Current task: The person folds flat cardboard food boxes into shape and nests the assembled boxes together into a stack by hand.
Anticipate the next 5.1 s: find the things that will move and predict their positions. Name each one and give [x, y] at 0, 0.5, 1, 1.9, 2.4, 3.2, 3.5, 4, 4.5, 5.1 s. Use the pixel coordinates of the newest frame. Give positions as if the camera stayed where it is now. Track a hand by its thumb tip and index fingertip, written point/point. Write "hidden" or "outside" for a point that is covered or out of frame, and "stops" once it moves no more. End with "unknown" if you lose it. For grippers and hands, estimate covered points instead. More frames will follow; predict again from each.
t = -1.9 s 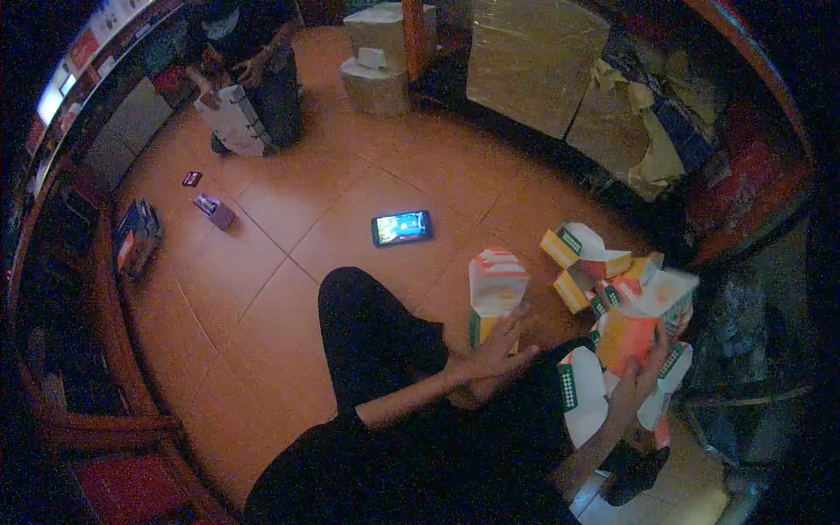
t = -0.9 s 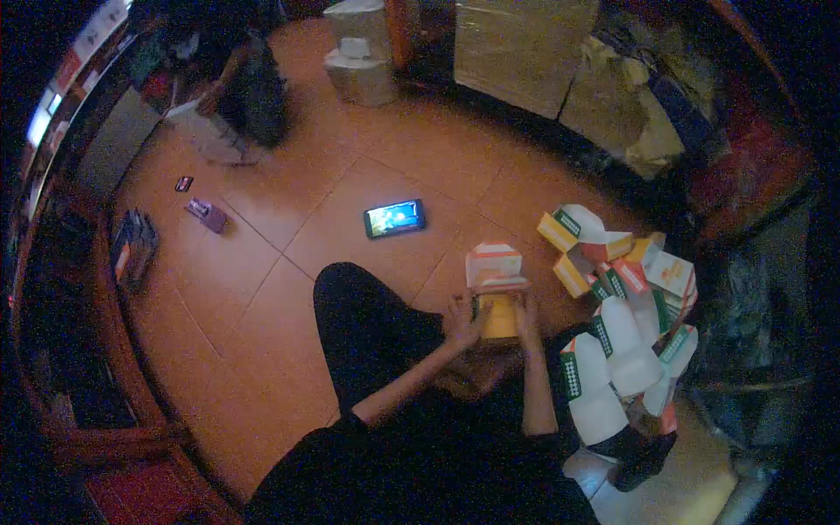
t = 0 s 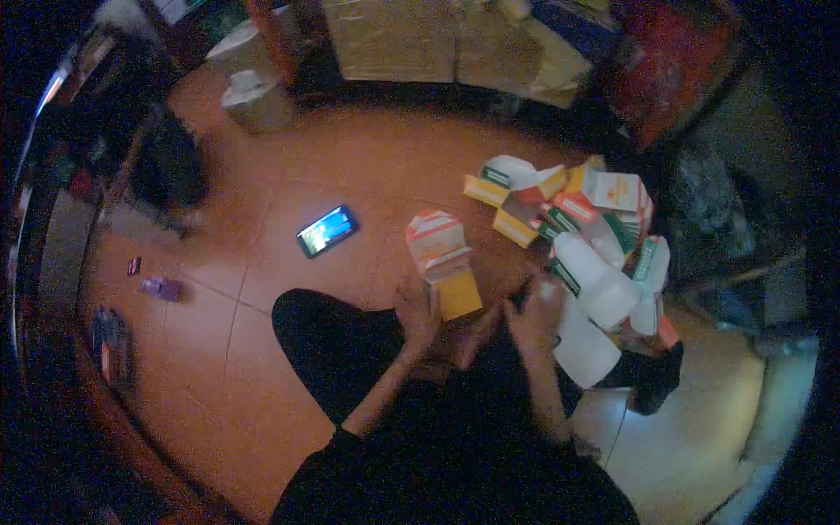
yellow and white food box: [581, 341] [487, 313] [435, 324] [437, 271] [434, 260] [401, 237] [401, 237] [401, 237] hidden hidden
yellow and white food box: [512, 180] [512, 180] [512, 180] [512, 180] [513, 176] [470, 219] [476, 288] [449, 268] [431, 259] [428, 251]
stack of nested food boxes: [437, 243] [437, 243] [437, 243] [437, 243] [437, 243] [437, 243] [437, 243] [437, 243] [437, 243] [414, 215]
left hand: [437, 293]/[412, 278] [513, 350]/[507, 296] [462, 301]/[446, 287] [437, 275]/[415, 262] [449, 275]/[424, 243] [457, 264]/[434, 230] [466, 296]/[449, 259] [432, 266]/[412, 253] [421, 265]/[402, 259] [422, 265]/[411, 257]
right hand: [507, 306]/[537, 271] [555, 309]/[558, 269] [483, 304]/[487, 277] [453, 246]/[466, 233] [445, 211]/[456, 187] [491, 282]/[514, 245] [482, 294]/[490, 251] [452, 254]/[457, 240] [432, 242]/[448, 222] [433, 229]/[444, 219]

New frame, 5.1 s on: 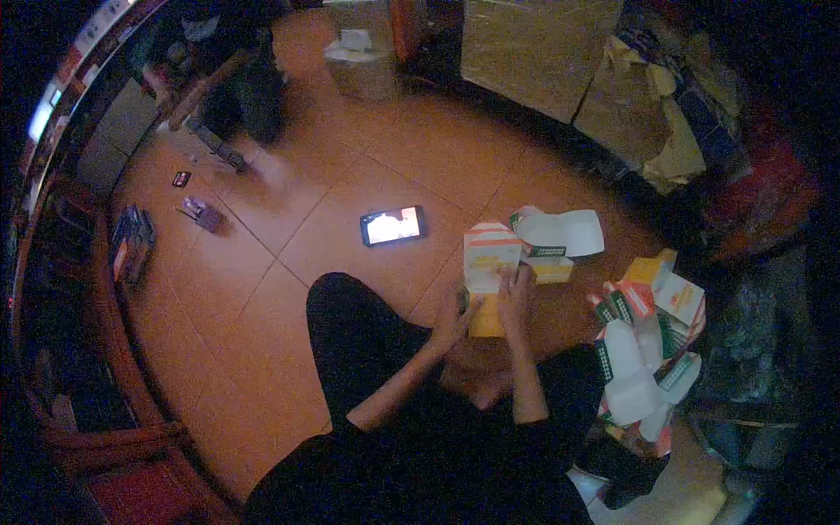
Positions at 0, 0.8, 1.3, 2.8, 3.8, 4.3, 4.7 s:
yellow and white food box: [490, 289] [493, 279] [490, 276] [486, 317] [491, 314] hidden hidden
yellow and white food box: [559, 243] [559, 243] [559, 243] [559, 243] [602, 279] [533, 327] [495, 333]
stack of nested food boxes: [491, 249] [496, 244] [487, 245] [484, 287] [482, 276] stops
left hand: [480, 302]/[470, 287] [488, 285]/[479, 261] [482, 283]/[477, 276] [481, 308]/[458, 289] [521, 331]/[487, 277] [504, 359]/[495, 313] [477, 339]/[464, 312]
right hand: [503, 270]/[516, 263] [508, 256]/[521, 244] [504, 260]/[521, 248] [503, 300]/[506, 285] [643, 291]/[648, 267] [549, 345]/[579, 302] [501, 330]/[516, 305]

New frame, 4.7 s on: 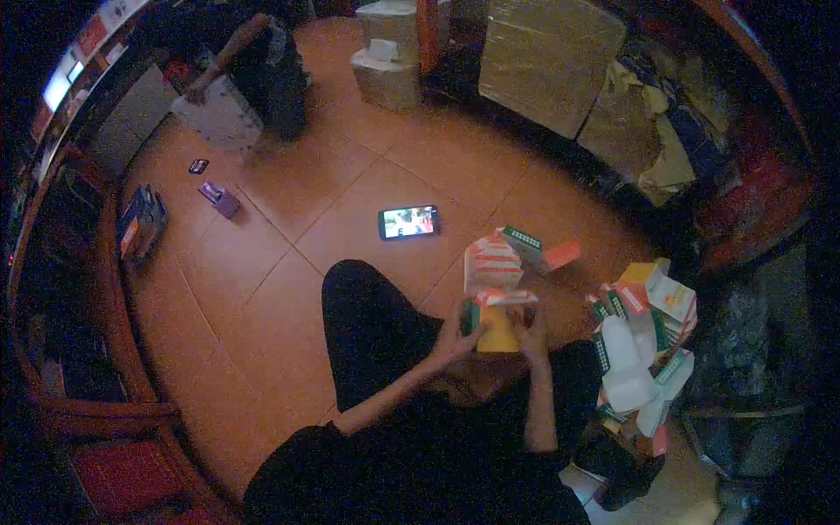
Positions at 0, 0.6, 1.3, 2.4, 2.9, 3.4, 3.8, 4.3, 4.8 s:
yellow and white food box: [500, 322] [494, 304] [497, 301] hidden hidden hidden hidden hidden hidden
yellow and white food box: [538, 249] [538, 249] [559, 308] [495, 298] [494, 293] [494, 295] [497, 297] [495, 299] [498, 312]
left hand: [484, 325]/[472, 300] [483, 306]/[467, 288] [486, 301]/[491, 291] [485, 297]/[472, 284] [485, 294]/[471, 275] [481, 293]/[487, 275] [490, 295]/[488, 274] [488, 296]/[471, 271] [492, 305]/[481, 285]
right hand: [505, 320]/[520, 297] [517, 296]/[530, 279] [583, 299]/[590, 287] [507, 287]/[507, 284] [504, 282]/[515, 270] [510, 284]/[519, 276] [513, 279]/[512, 279] [511, 281]/[528, 279] [515, 298]/[527, 299]

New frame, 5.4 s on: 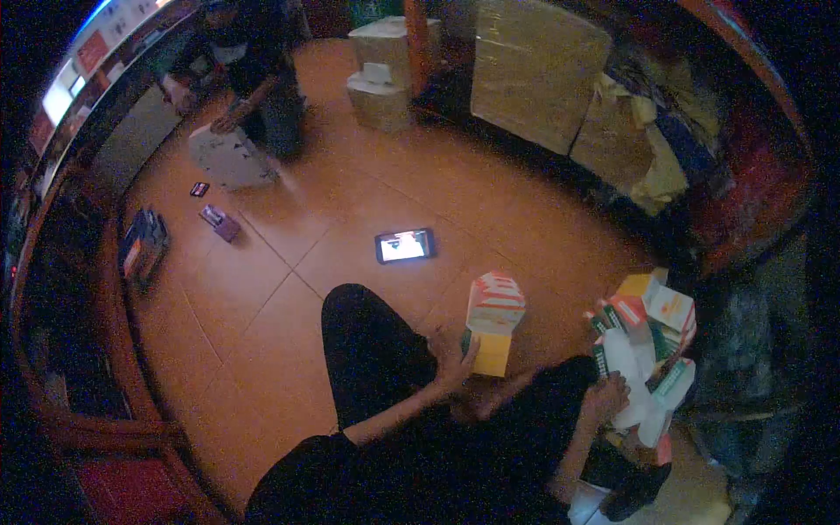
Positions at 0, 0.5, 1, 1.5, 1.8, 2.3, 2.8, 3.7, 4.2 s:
yellow and white food box: [627, 375] [545, 354] [499, 357] [493, 334] [497, 337] [509, 342] [505, 339] hidden hidden
yellow and white food box: hidden hidden [646, 349] [646, 349] [646, 349] [654, 344] [583, 358] [496, 366] [499, 333]
left hand: [477, 341]/[457, 321] [523, 396]/[514, 323] [490, 349]/[478, 326] [479, 334]/[467, 318] [481, 336]/[469, 317] [504, 362]/[503, 339] [580, 346]/[578, 327] [486, 357]/[477, 335] [493, 329]/[474, 311]
right hand: [600, 381]/[617, 373] [572, 364]/[576, 349] [513, 354]/[529, 333] [500, 332]/[513, 318] [513, 341]/[525, 328] [660, 357]/[683, 357] [559, 387]/[573, 380] [508, 360]/[524, 338] [505, 330]/[525, 314]

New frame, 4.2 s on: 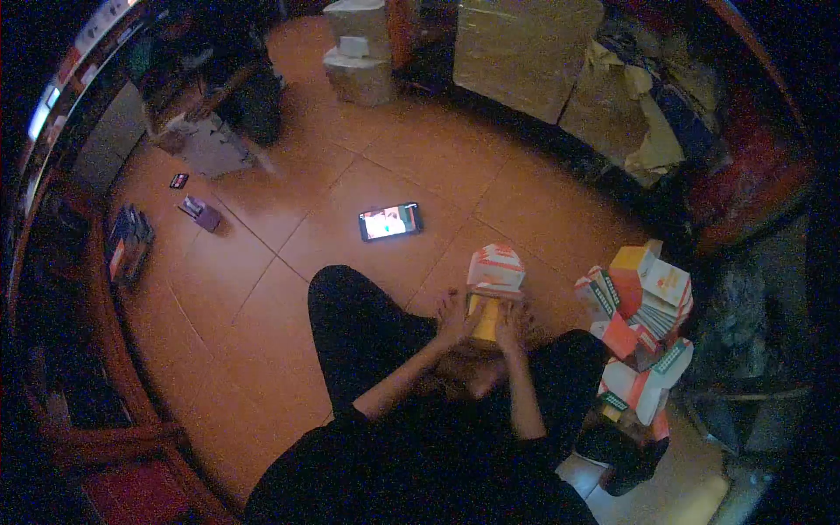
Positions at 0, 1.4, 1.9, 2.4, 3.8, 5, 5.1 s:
yellow and white food box: [608, 304] [566, 310] [492, 317] [493, 292] hidden hidden hidden
yellow and white food box: [591, 298] [591, 298] [591, 298] [591, 298] [492, 300] [480, 285] [478, 287]
stack of nested food boxes: [496, 272] [496, 272] [496, 272] [491, 254] [488, 258] [482, 252] [481, 253]
left hand: [482, 305]/[462, 287] [505, 322]/[501, 292] [483, 315]/[467, 287] [481, 287]/[464, 272] [461, 284]/[460, 276] stops
right hand: [496, 306]/[516, 289] [588, 317]/[597, 297] [513, 301]/[519, 285] [524, 269]/[532, 262] [505, 289]/[515, 270] [494, 271]/[486, 272] [493, 277]/[479, 278]

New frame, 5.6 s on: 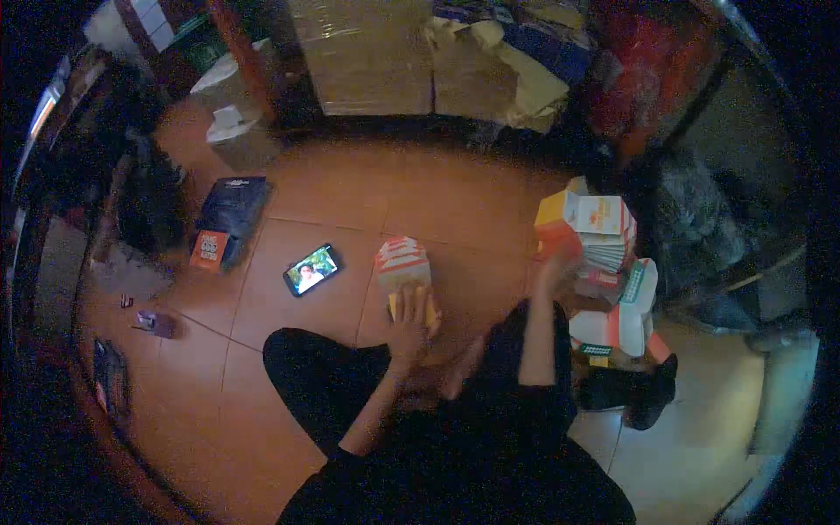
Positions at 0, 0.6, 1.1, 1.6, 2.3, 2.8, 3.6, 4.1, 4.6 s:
yellow and white food box: [409, 291] [411, 294] [408, 290] [406, 309] [406, 309] [406, 309] hidden hidden hidden
stack of nested food boxes: [585, 226] [588, 236] [550, 247] [503, 258] [494, 266] [512, 317] [420, 323] [404, 274] [418, 283]
stack of nested food boxes: [403, 265] [406, 266] [401, 264] [378, 277] [378, 277] [378, 277] [378, 277] [406, 314] [426, 339]
left hand: [435, 315]/[421, 289] [440, 318]/[424, 289] [433, 316]/[419, 287] [492, 299]/[468, 282] [486, 308]/[464, 277] [494, 385]/[460, 301] [408, 351]/[370, 309] [391, 288]/[396, 280] [406, 296]/[394, 290]
right hand: [557, 242]/[573, 244] [599, 243]/[605, 251] [563, 265]/[575, 260] [519, 263]/[526, 257] [506, 264]/[501, 259] [543, 301]/[530, 290] [437, 298]/[434, 271] [408, 267]/[408, 226] [426, 279]/[426, 249]

